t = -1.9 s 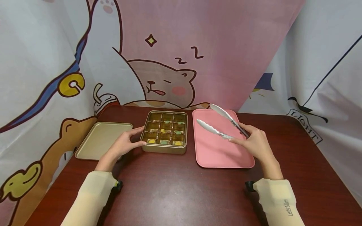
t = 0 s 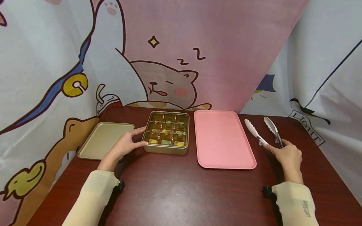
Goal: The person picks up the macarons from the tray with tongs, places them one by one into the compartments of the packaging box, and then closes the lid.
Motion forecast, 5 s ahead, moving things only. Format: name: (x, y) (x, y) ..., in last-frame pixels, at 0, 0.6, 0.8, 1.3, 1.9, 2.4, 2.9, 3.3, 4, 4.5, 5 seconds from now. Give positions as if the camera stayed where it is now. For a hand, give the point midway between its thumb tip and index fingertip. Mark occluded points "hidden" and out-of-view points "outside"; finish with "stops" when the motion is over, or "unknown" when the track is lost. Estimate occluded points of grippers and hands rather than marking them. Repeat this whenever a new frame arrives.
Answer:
square gold tin lid: (106, 141) (106, 141) (106, 141) (106, 141) (106, 141) (109, 142) (113, 142) (109, 139) (124, 127) (148, 111) (163, 102)
left hand: (150, 135) (148, 134) (142, 131) (122, 128) (102, 135) (95, 140) (93, 146) (86, 141) (99, 123) (122, 113) (136, 102)
right hand: (281, 144) (282, 140) (275, 132) (224, 126) (156, 145) (134, 161) (132, 159) (131, 153) (154, 139) (174, 124) (193, 110)

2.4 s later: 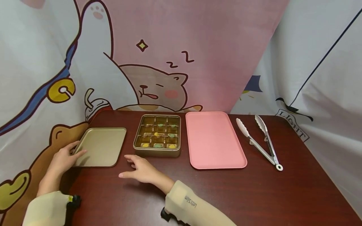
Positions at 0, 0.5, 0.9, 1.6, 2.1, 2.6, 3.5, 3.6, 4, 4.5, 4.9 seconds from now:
square gold tin lid: (99, 147) (103, 147) (99, 144) (114, 131) (138, 115) (152, 105) (154, 113) (155, 115) (156, 117) (157, 125) (157, 130)
left hand: (84, 146) (82, 152) (74, 147) (88, 127) (112, 117) (125, 105) (130, 112) (130, 113) (132, 115) (137, 124) (139, 128)
right hand: (125, 165) (123, 163) (122, 157) (145, 142) (165, 127) (184, 112) (193, 112) (192, 112) (188, 115) (184, 121) (180, 127)

